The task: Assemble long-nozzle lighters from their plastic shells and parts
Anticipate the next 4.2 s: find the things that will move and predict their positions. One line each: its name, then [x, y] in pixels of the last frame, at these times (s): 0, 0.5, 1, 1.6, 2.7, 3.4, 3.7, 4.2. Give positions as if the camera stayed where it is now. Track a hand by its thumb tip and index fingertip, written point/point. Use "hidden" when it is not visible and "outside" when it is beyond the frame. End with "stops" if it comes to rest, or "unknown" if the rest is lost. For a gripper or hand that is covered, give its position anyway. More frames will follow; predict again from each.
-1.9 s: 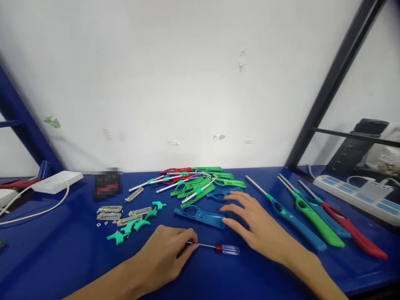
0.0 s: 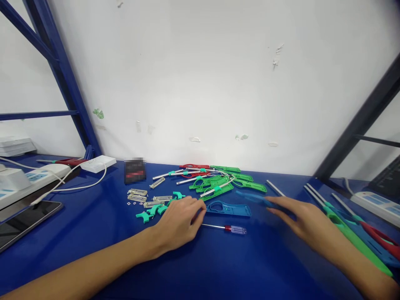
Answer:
blue lighter shell half: [255, 197] [245, 238] [248, 237] [252, 240] [252, 240] [252, 240] [252, 240] [240, 242]
metal nozzle tube with teal collar and wires: [216, 188] [217, 189] [216, 179] [239, 210] [245, 224] [229, 221] [223, 238] [215, 231]
left hand: [202, 212]/[203, 215] [204, 195]/[203, 194] [199, 182]/[200, 183] [214, 197]/[216, 202] [219, 206]/[214, 227] [224, 227]/[223, 223] [220, 245]/[211, 246] [211, 237]/[213, 232]
right hand: [269, 210]/[261, 202] [259, 251]/[244, 231] [261, 245]/[249, 227] [278, 232]/[286, 208] [278, 241]/[271, 233] [257, 229]/[251, 225] [249, 236]/[241, 234] [234, 231]/[227, 229]

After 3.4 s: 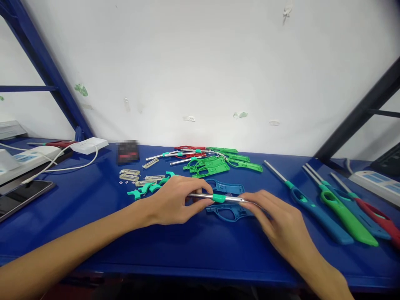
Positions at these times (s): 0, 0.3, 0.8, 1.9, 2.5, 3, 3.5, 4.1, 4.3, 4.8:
blue lighter shell half: [235, 212] [235, 212] [223, 216] [222, 220] [223, 220] [224, 220] [225, 222] [229, 222] [228, 216] [230, 218]
metal nozzle tube with teal collar and wires: [219, 198] [212, 213] [204, 207] [204, 215] [203, 216] [210, 216] [211, 215] [211, 212] stops
left hand: [212, 202]/[211, 200] [207, 219]/[199, 221] [200, 212]/[203, 208] [205, 220]/[207, 216] [207, 219]/[208, 215] [206, 218]/[204, 219] [207, 214]/[204, 217] [210, 218]/[203, 223] [206, 212]/[201, 214] [208, 210]/[206, 208]
right hand: [245, 204]/[239, 201] [237, 211]/[230, 209] [223, 207]/[216, 206] [229, 214]/[218, 213] [231, 213]/[218, 214] [229, 214]/[218, 214] [222, 226]/[216, 218] [220, 227]/[215, 222] [234, 215]/[225, 205] [246, 210]/[251, 200]

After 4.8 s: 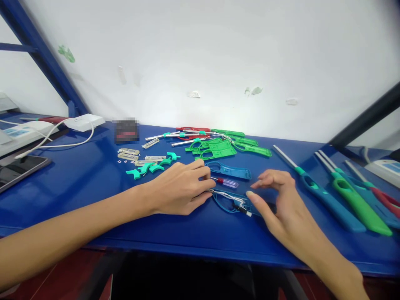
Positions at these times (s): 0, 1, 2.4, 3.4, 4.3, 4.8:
blue lighter shell half: [238, 202] [238, 203] [239, 205] [237, 207] [239, 208] [243, 210]
metal nozzle tube with teal collar and wires: [213, 192] [216, 193] [216, 192] [217, 195] [222, 197] [222, 197]
left hand: [211, 192]/[209, 190] [211, 192]/[212, 191] [210, 192]/[212, 190] [208, 193]/[217, 192] stops
right hand: [253, 194]/[259, 184] [248, 201]/[242, 204] [251, 200]/[244, 201] [251, 205]/[238, 204] [258, 208]/[240, 208] [242, 218]/[243, 209]

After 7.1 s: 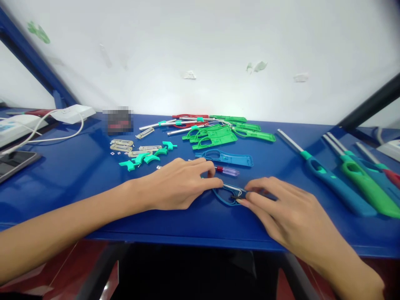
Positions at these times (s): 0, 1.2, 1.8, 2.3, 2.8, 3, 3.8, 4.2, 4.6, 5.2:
metal nozzle tube with teal collar and wires: [224, 186] [199, 179] [199, 178] [199, 178] [197, 177] [198, 178] [201, 178] [200, 177] [204, 179] [200, 178]
teal plastic trigger: [169, 145] [169, 145] [169, 145] [174, 151] [197, 146] [206, 152] [215, 165] [217, 165] [219, 161] [215, 161]
left hand: [203, 183]/[217, 185] [163, 139]/[164, 142] [169, 141]/[168, 144] [176, 154]/[181, 153] [206, 146]/[211, 145] [215, 157]/[215, 156] [225, 166]/[220, 166] [219, 159]/[225, 164] [223, 164]/[227, 164] [222, 157]/[218, 158]
right hand: [247, 201]/[244, 203] [253, 206]/[241, 196] [260, 210]/[237, 197] [258, 214]/[237, 197] [265, 203]/[245, 196] [261, 203]/[245, 196] [258, 204]/[247, 199] [256, 202]/[247, 198] [255, 199]/[247, 197] [253, 199]/[248, 197]

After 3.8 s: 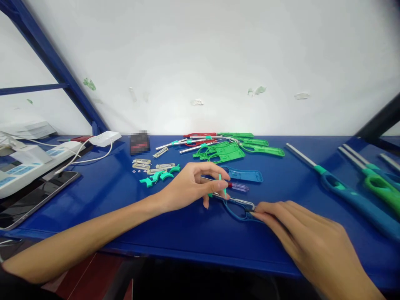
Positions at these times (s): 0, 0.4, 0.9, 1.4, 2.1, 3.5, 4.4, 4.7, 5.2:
blue lighter shell half: [246, 211] [246, 211] [246, 211] [246, 211] [249, 211] [256, 216] stops
metal nozzle tube with teal collar and wires: [212, 194] [212, 193] [215, 195] [212, 194] [211, 188] stops
teal plastic trigger: [223, 184] [224, 184] [226, 180] [223, 180] [240, 203] [250, 206] [246, 204] [247, 204] [248, 207]
left hand: [233, 183]/[230, 182] [228, 177]/[234, 181] [232, 181]/[236, 181] [231, 175]/[227, 176] [238, 197]/[235, 199] [238, 199]/[243, 200] stops
right hand: [269, 221]/[258, 216] [267, 219]/[259, 215] [266, 216]/[259, 214] [265, 216]/[260, 214] [261, 214]/[258, 213] [268, 211]/[265, 211] [271, 215]/[267, 211] [270, 217]/[265, 214] [271, 217]/[266, 215]

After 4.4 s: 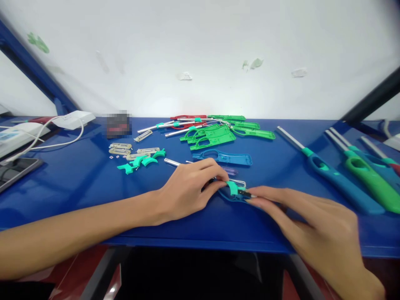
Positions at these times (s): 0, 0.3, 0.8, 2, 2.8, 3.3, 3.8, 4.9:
blue lighter shell half: [241, 199] [242, 199] [243, 199] [243, 202] [246, 208] [246, 209] [247, 210] [239, 204]
teal plastic trigger: [233, 188] [234, 189] [235, 192] [236, 197] [240, 201] [240, 203] [241, 205] [235, 195]
left hand: [223, 181]/[227, 183] [223, 180]/[227, 183] [223, 182]/[228, 186] [226, 186]/[233, 188] [230, 189]/[231, 194] [229, 189]/[231, 196] [229, 192]/[230, 195] [229, 188]/[233, 187]
right hand: [258, 198]/[255, 194] [257, 200]/[252, 198] [258, 200]/[253, 199] [259, 203]/[252, 204] [261, 204]/[251, 211] [261, 208]/[250, 212] [260, 209]/[250, 212] [258, 215]/[245, 211]

